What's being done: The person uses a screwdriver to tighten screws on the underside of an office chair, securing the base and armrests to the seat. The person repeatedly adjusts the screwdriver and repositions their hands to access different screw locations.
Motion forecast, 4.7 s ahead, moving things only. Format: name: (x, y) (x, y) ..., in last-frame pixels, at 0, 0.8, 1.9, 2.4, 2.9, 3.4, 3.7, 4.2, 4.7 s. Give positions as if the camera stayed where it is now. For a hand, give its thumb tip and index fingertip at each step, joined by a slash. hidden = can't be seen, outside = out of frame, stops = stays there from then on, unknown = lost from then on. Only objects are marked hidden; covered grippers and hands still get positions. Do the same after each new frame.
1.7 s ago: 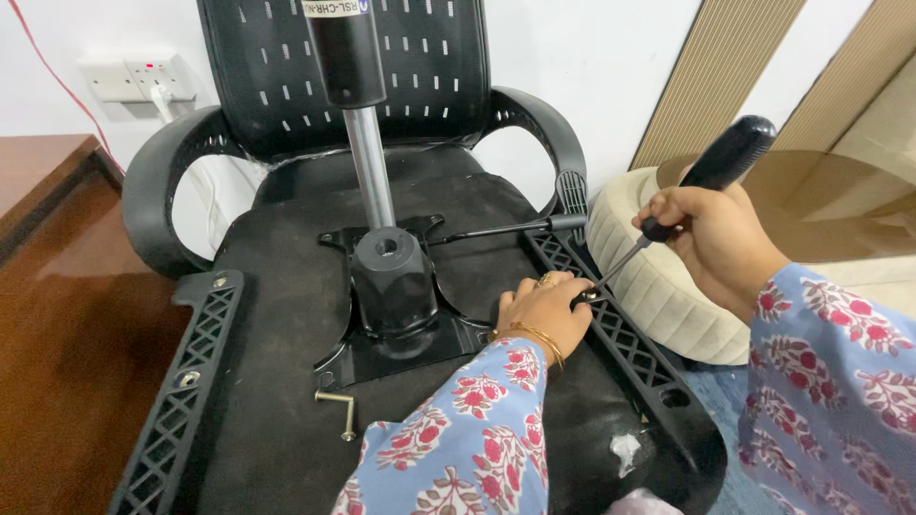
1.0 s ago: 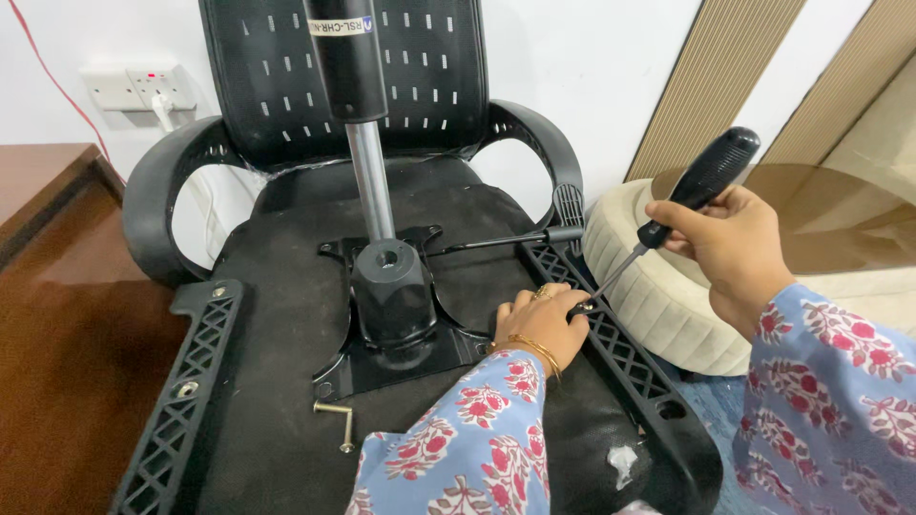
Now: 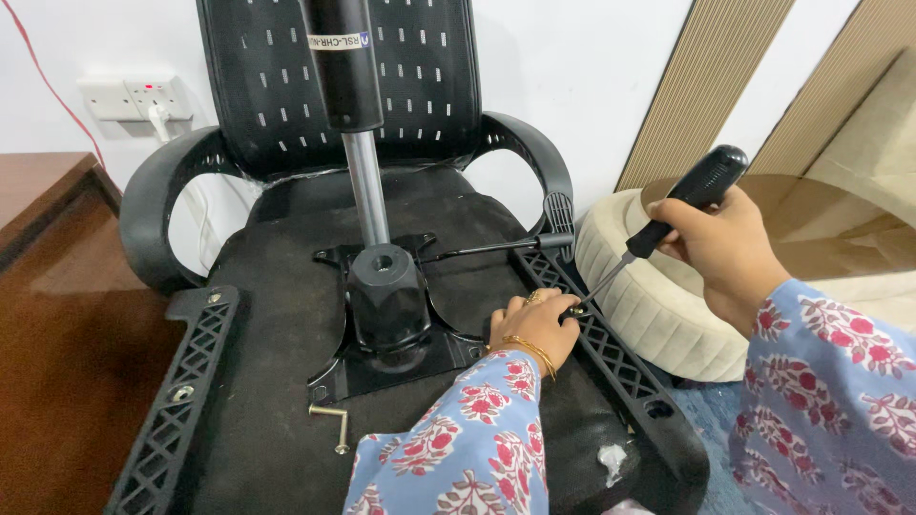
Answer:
black-handled screwdriver: (673, 213) (664, 210) (654, 211) (658, 215) (639, 200) (654, 208) (662, 210) (659, 208) (665, 214)
right hand: (658, 205)/(671, 203) (651, 196)/(663, 188) (623, 200)/(637, 202) (654, 214)/(647, 196) (625, 195)/(635, 187) (623, 198)/(638, 198) (642, 202)/(646, 198) (636, 192)/(642, 195) (650, 208)/(664, 197)

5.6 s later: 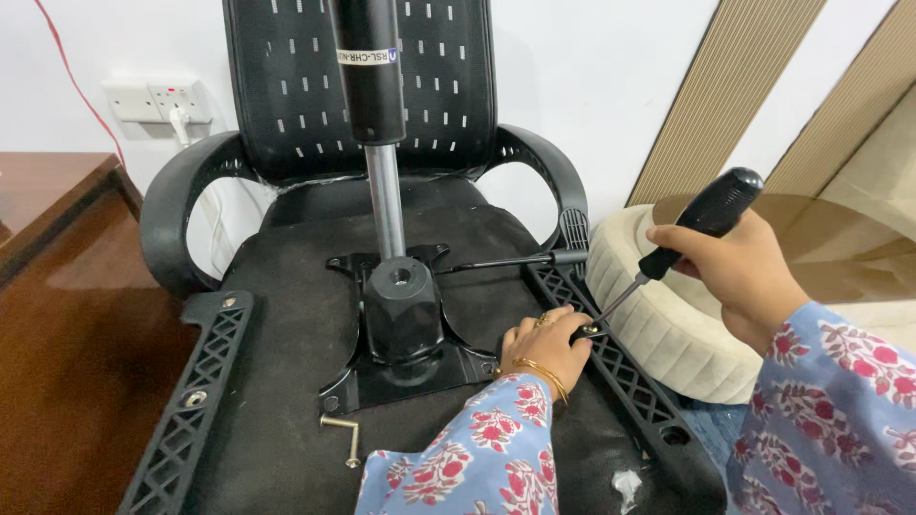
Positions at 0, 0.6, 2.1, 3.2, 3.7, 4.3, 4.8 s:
right hand: (657, 235)/(679, 226) (675, 214)/(684, 224) (671, 219)/(671, 211) (653, 211)/(663, 211) (689, 205)/(693, 209) (685, 203)/(685, 202) (670, 202)/(681, 205)

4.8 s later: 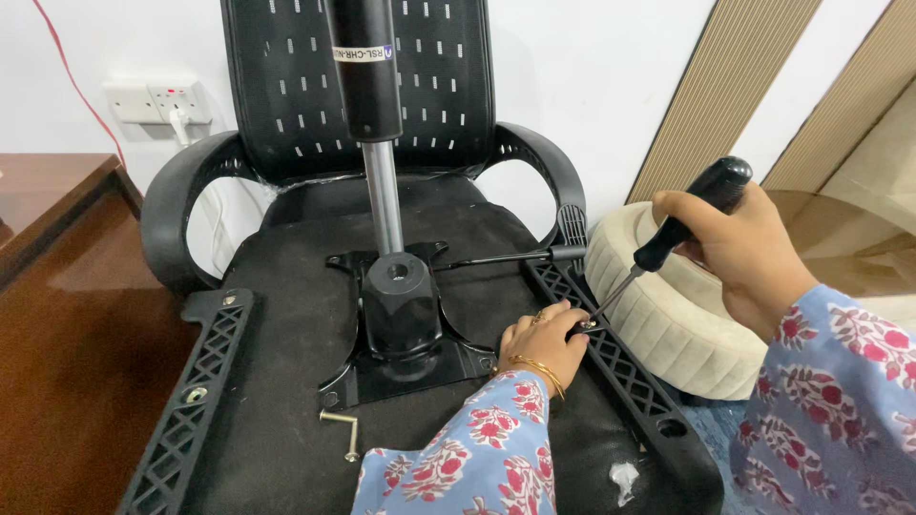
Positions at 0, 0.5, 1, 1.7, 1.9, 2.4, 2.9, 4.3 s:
black-handled screwdriver: (677, 229) (672, 227) (679, 224) (678, 223) (671, 221) (679, 274) (661, 315) (657, 323)
left hand: (584, 339)/(584, 318) (584, 339)/(584, 318) (585, 338)/(585, 317) (585, 338)/(583, 318) (586, 337)/(585, 317) (586, 339)/(586, 320) (600, 329)/(598, 316) (587, 318)/(601, 321)
right hand: (667, 199)/(678, 202) (674, 197)/(674, 196) (676, 207)/(682, 202) (659, 236)/(685, 213) (654, 236)/(667, 213) (680, 246)/(672, 259) (662, 299)/(666, 303) (657, 305)/(659, 312)

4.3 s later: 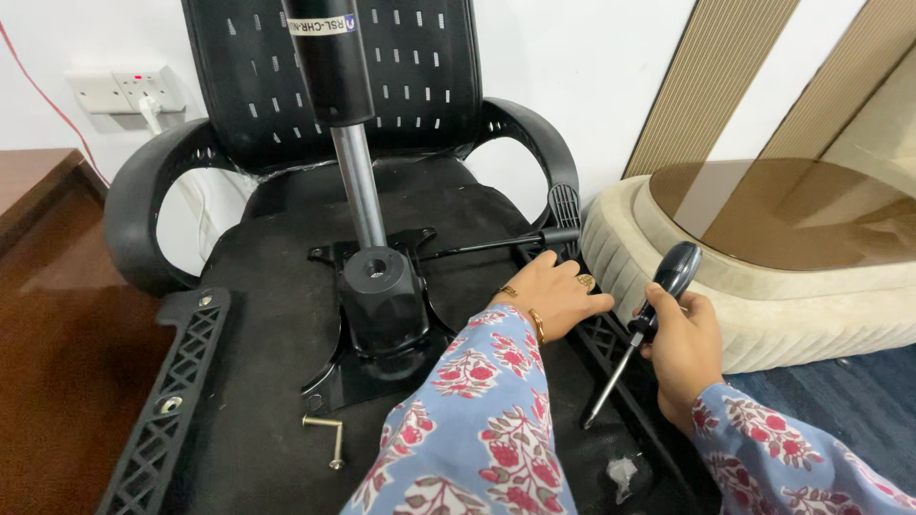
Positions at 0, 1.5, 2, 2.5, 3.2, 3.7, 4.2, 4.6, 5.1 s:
black-handled screwdriver: (654, 308) (723, 235) (698, 219) (702, 218) (686, 214) (669, 215) stops
right hand: (654, 289)/(656, 295) (727, 215)/(751, 217) (688, 209)/(720, 192) (694, 209)/(728, 200) (674, 210)/(704, 190) (653, 212)/(685, 193) (657, 206)/(691, 187) (652, 207)/(686, 188) (659, 209)/(668, 185)

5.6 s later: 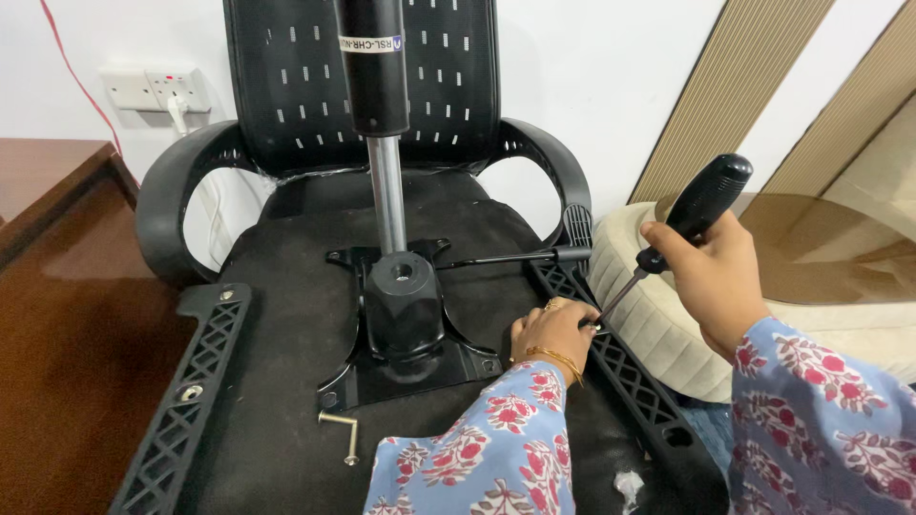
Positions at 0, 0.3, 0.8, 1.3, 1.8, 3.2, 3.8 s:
right hand: (650, 229)/(661, 217) (655, 235)/(671, 214) (656, 214)/(658, 229) (659, 231)/(679, 229) (661, 241)/(676, 213) (642, 228)/(651, 223) (655, 236)/(671, 212)

